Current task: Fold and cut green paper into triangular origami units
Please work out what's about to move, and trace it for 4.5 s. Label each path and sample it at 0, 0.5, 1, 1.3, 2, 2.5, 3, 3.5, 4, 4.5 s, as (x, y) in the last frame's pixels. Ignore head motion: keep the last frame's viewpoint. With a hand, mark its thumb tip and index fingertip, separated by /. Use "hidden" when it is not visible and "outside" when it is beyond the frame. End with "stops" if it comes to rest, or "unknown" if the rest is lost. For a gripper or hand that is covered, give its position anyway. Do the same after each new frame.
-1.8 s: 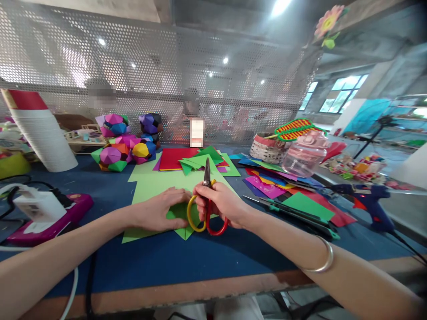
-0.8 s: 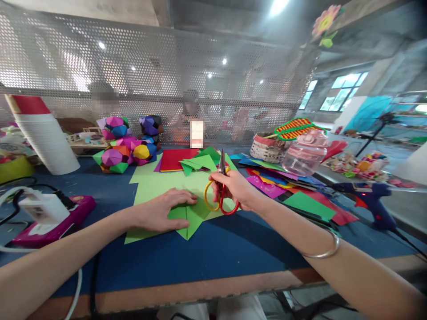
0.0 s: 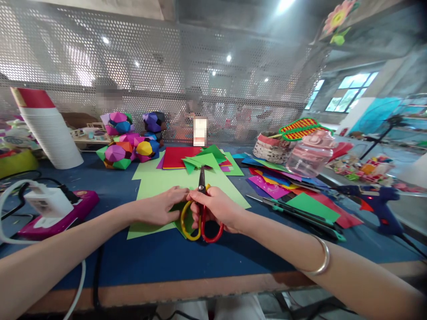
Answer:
scissors with red and yellow handles: (202, 210) (199, 213) (212, 201) (218, 196) (229, 192) (210, 215) (241, 190) (218, 211) (249, 189) (235, 174)
green folded paper triangle: (181, 215) (181, 217) (187, 214) (188, 212) (190, 211) (181, 216) (192, 210) (182, 215) (191, 210) (192, 210)
left hand: (186, 212)/(192, 212) (184, 211)/(193, 211) (189, 213)/(198, 206) (189, 213)/(199, 205) (189, 212)/(201, 205) (182, 211)/(196, 206) (189, 213)/(204, 205) (185, 211)/(200, 202) (190, 212)/(205, 205) (191, 213)/(207, 205)
right hand: (191, 194)/(190, 201) (188, 195)/(189, 202) (199, 188)/(200, 194) (205, 184)/(206, 190) (208, 182)/(209, 188) (189, 195)/(188, 202) (217, 182)/(218, 185) (194, 194)/(194, 200) (217, 182)/(218, 186) (228, 177)/(229, 173)

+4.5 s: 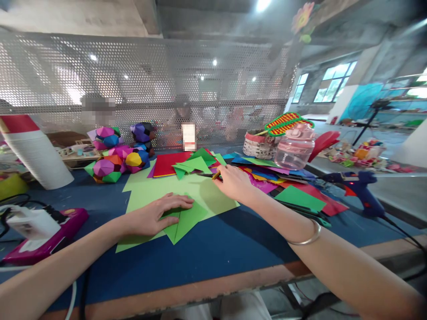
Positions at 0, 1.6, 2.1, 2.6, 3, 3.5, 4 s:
black and teal utility knife: (307, 213) (307, 213) (269, 207) (246, 225) (237, 247) (248, 282) (246, 304)
green folded paper triangle: (180, 215) (175, 219) (176, 219) (172, 222) (176, 232) (182, 253) (182, 257)
left hand: (179, 218)/(195, 208) (179, 207)/(189, 196) (185, 214)/(187, 190) (183, 224)/(194, 206) (186, 232)/(200, 219) (193, 259)/(215, 235) (195, 263)/(218, 240)
right hand: (216, 178)/(218, 175) (216, 178)/(211, 179) (282, 212)/(279, 203) (262, 230)/(256, 217) (255, 253)/(243, 239) (268, 287)/(248, 261) (282, 314)/(238, 273)

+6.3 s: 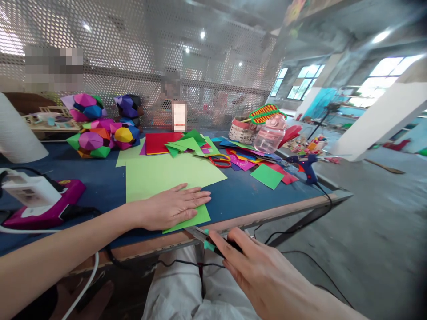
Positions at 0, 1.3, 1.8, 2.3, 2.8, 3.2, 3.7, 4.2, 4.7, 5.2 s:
black and teal utility knife: (219, 246) (205, 253) (215, 261) (239, 177) (252, 182) stops
green folded paper triangle: (187, 214) (189, 215) (187, 215) (179, 208) (180, 204) (184, 189) (169, 158) (165, 155) (170, 161) (173, 164)
green square paper piece: hidden hidden hidden (193, 215) (187, 219) (186, 215) (185, 212) (187, 208) (254, 137) (247, 143)
left hand: (199, 213)/(214, 199) (200, 215)/(216, 199) (198, 214)/(215, 200) (187, 183)/(187, 181) (186, 181)/(186, 183) (186, 198)/(189, 181) (169, 162)/(166, 162) (166, 160)/(162, 163) (170, 164)/(166, 167) (173, 167)/(170, 172)
right hand: (231, 263)/(210, 234) (220, 270)/(197, 240) (232, 266)/(207, 241) (240, 185)/(232, 173) (193, 217)/(192, 192) (186, 199)/(184, 183) (190, 214)/(189, 188) (197, 191)/(191, 184) (266, 138)/(269, 132) (247, 139)/(248, 136)

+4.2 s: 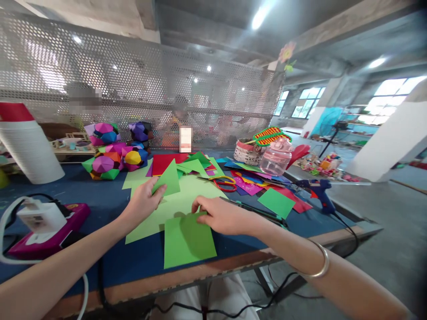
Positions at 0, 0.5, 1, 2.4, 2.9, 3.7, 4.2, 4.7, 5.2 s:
black and teal utility knife: (259, 213) (259, 213) (259, 213) (259, 213) (259, 213) (259, 213) (259, 213) (242, 209) (232, 185)
green folded paper triangle: (169, 180) (173, 186) (176, 189) (196, 169) stops
green square paper piece: (188, 240) (258, 162) (251, 167) stops
large light green paper sheet: (177, 204) (177, 204) (177, 204) (177, 204) (177, 204) (177, 204) (177, 204) (174, 207) (178, 226)
left hand: (169, 185)/(166, 188) (173, 189)/(169, 191) (176, 192)/(173, 197) (181, 201)/(179, 205) (188, 225)/(189, 200) (182, 211)/(185, 193) (175, 196)/(173, 189) (181, 221)/(182, 195) (188, 230)/(192, 210)
right hand: (199, 219)/(194, 211) (271, 163)/(272, 157) (251, 163)/(252, 159) (202, 180)/(201, 186) (199, 184)/(197, 181) (199, 186)/(198, 181) (205, 184)/(203, 178) (240, 209)/(236, 201) (228, 191)/(226, 181)

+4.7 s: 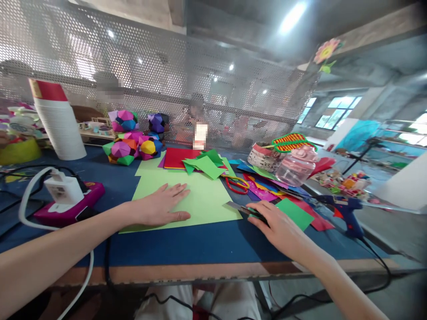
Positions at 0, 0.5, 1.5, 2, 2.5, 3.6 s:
black and teal utility knife: (254, 214) (245, 188) (265, 201) stops
large light green paper sheet: (185, 200) (189, 220) (205, 224) (205, 218) (205, 215) (203, 198)
left hand: (188, 216)/(191, 190) (194, 226)/(199, 207) (142, 275)/(180, 254) unknown
right hand: (251, 214)/(247, 206) (239, 193)/(238, 182) (284, 263)/(255, 241) unknown

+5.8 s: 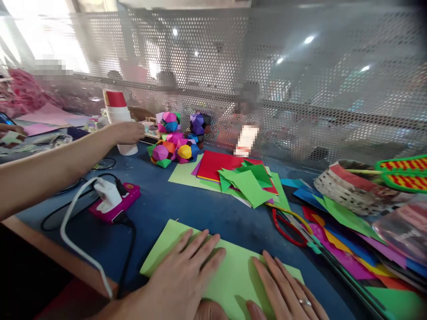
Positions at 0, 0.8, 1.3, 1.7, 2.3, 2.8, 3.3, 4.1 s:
large light green paper sheet: (223, 271) (224, 272) (225, 274) (227, 279) (230, 278) (232, 281) (240, 263) (232, 216)
left hand: (220, 305)/(224, 254) (226, 315)/(224, 254) (223, 299)/(227, 257) (219, 293)/(229, 259) (221, 294)/(228, 259) (222, 295)/(228, 258) (203, 245)/(202, 198) (198, 187)/(195, 187)

